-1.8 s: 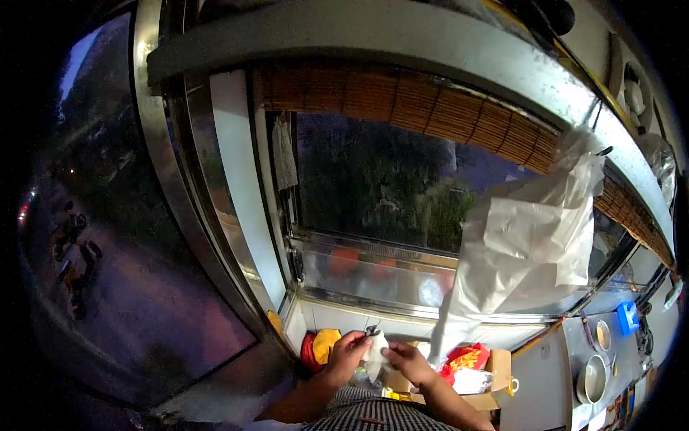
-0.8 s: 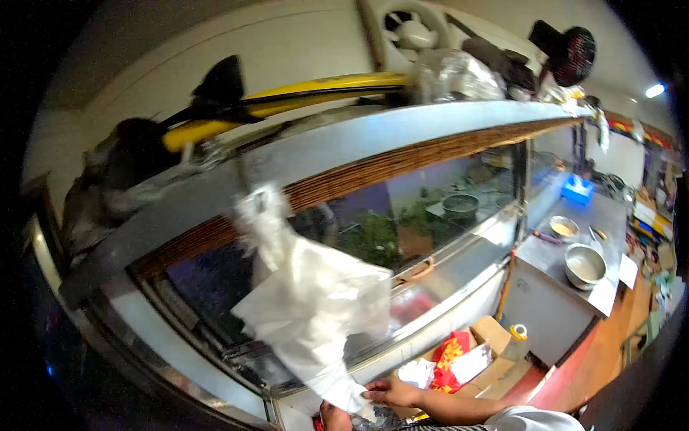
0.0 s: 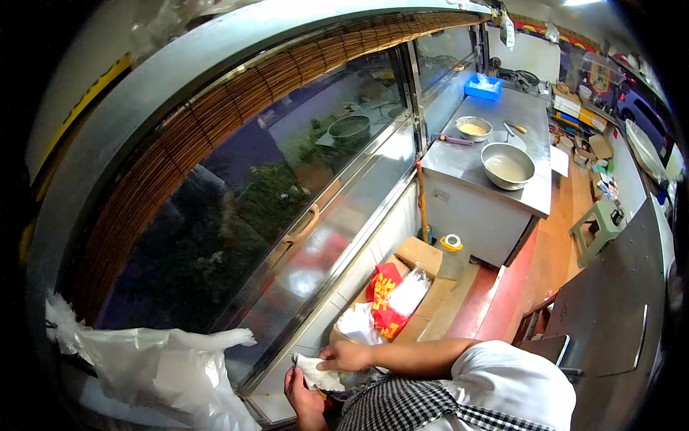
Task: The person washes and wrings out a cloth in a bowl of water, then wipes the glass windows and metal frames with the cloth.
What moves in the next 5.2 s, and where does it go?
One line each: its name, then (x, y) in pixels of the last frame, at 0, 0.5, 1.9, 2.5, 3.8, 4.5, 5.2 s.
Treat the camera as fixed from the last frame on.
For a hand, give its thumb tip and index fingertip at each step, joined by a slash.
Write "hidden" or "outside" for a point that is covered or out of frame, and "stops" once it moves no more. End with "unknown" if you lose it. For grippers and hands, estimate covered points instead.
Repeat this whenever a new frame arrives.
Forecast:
white cloth: (317, 374) (351, 360) (485, 250) (501, 191) (506, 163) (505, 159) (502, 155)
left hand: (296, 370)/(298, 364) (330, 362)/(331, 355) (469, 245)/(473, 245) (487, 187)/(488, 189) (505, 170)/(503, 161) (504, 161)/(496, 155) (499, 155)/(506, 159)
right hand: (320, 369)/(321, 367) (349, 349)/(352, 350) (492, 245)/(494, 241) (512, 185)/(512, 185) (513, 167)/(510, 163) (514, 162)/(514, 161) (503, 146)/(505, 153)

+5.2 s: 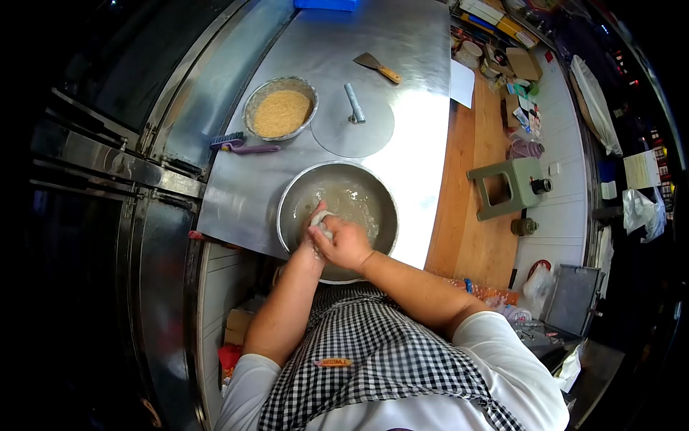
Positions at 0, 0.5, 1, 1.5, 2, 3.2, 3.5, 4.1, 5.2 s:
white cloth: (321, 223) (329, 224) (337, 215) (344, 221) (326, 227) (313, 229) (336, 231) (332, 220) (312, 246)
left hand: (320, 202)/(334, 212) (321, 201)/(328, 204) (316, 223)/(311, 197) (330, 227)/(318, 214) (319, 210)/(329, 210) (314, 207)/(331, 211) (324, 202)/(343, 203) (324, 215)/(324, 204) (311, 218)/(330, 210)
right hand: (312, 233)/(323, 231) (341, 214)/(341, 210) (362, 201)/(365, 205) (359, 215)/(363, 193) (326, 238)/(332, 227) (304, 233)/(317, 233) (333, 201)/(341, 210) (348, 196)/(346, 206) (303, 247)/(312, 241)

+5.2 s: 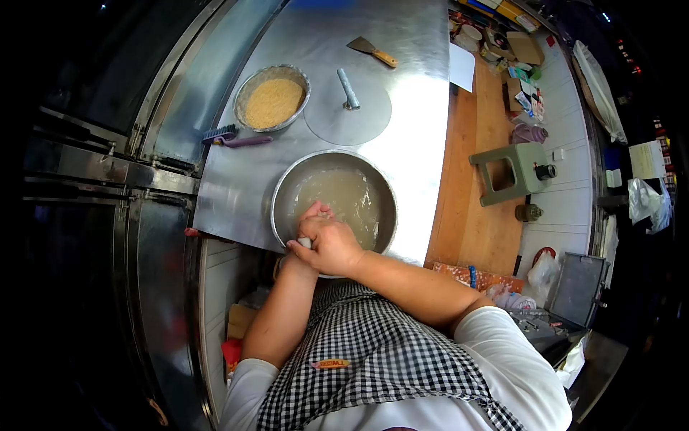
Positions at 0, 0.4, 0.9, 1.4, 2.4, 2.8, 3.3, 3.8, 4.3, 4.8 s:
white cloth: (306, 240) (330, 219) (325, 212) (325, 210) (326, 219) (337, 205) (329, 215) stops
left hand: (305, 210)/(325, 201) (307, 197)/(316, 194) (309, 213)/(322, 201) (303, 200)/(312, 199) (313, 190)/(325, 194) (318, 202)/(298, 191) (307, 215)/(322, 202) (316, 203)/(322, 198) (310, 207)/(323, 204) (310, 200)/(322, 197)
right hand: (296, 242)/(305, 235) (336, 186)/(347, 181) (299, 229)/(309, 228) (341, 196)/(350, 188) (328, 199)/(330, 203) (359, 206)/(356, 187) (293, 244)/(307, 238) (348, 188)/(356, 183) (295, 243)/(308, 241) (348, 190)/(354, 187)

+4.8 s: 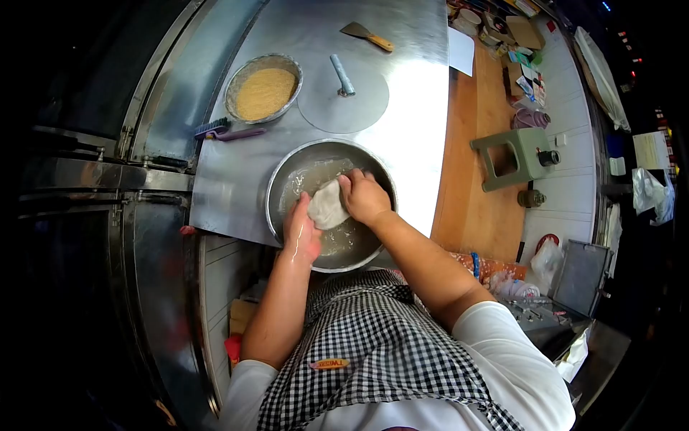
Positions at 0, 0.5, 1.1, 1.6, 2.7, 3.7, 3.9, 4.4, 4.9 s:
white cloth: (328, 205) (325, 207) (322, 202) (323, 205) (323, 234) (327, 229) (324, 211) (316, 198) (325, 215)
left hand: (305, 193)/(318, 188) (297, 211)/(311, 188) (300, 197)/(305, 193) (305, 205)/(322, 190) (315, 192)/(338, 188) (318, 189)/(338, 190) (306, 189)/(319, 184) stops
right hand: (344, 181)/(351, 177) (281, 240)/(295, 236) (344, 196)/(350, 182) (292, 233)/(305, 230) (309, 207)/(321, 208) (316, 195)/(327, 201) (333, 181)/(342, 184) (309, 229)/(297, 218) (326, 209)/(322, 197)

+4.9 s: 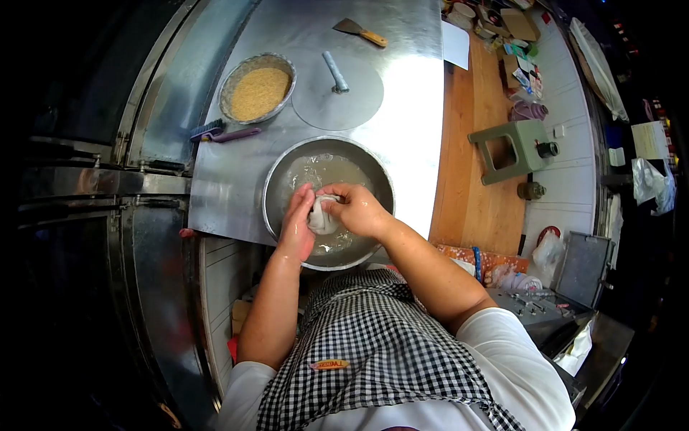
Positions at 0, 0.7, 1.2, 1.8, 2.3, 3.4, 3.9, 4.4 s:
white cloth: (322, 213) (326, 216) (337, 212) (329, 227) (334, 211) (333, 207) (329, 228) (330, 214)
left hand: (302, 191)/(315, 186) (339, 234)/(343, 217) (331, 226)/(328, 212) (337, 210)/(345, 215) (331, 232)/(326, 227) (336, 231)/(329, 231) (319, 231)/(318, 224) (328, 221)/(329, 211)
right hand: (322, 207)/(318, 195) (341, 226)/(327, 202) (342, 228)/(344, 220) (337, 216)/(322, 193) (343, 220)/(343, 214) (338, 225)/(320, 209) (332, 241)/(337, 237) (340, 226)/(324, 187)

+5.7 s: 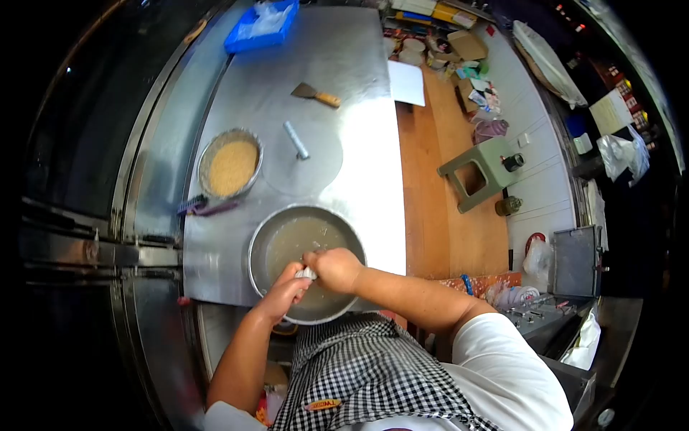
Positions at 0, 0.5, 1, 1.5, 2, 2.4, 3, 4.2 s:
white cloth: (306, 275) (301, 281) (299, 289) (308, 298) (312, 286) (299, 285) (303, 285) (288, 288)
left hand: (308, 280)/(308, 275) (306, 286)/(303, 277) (277, 268)/(292, 277) (320, 312)/(329, 299) (307, 288)/(301, 278) (298, 282)/(294, 274) (305, 276)/(300, 266) (267, 277)/(272, 275)
right hand: (316, 277)/(311, 263) (321, 290)/(316, 278) (313, 300)/(308, 279) (320, 304)/(313, 288) (313, 297)/(318, 285) (293, 303)/(309, 302) (293, 293)/(308, 297) (306, 294)/(302, 280)

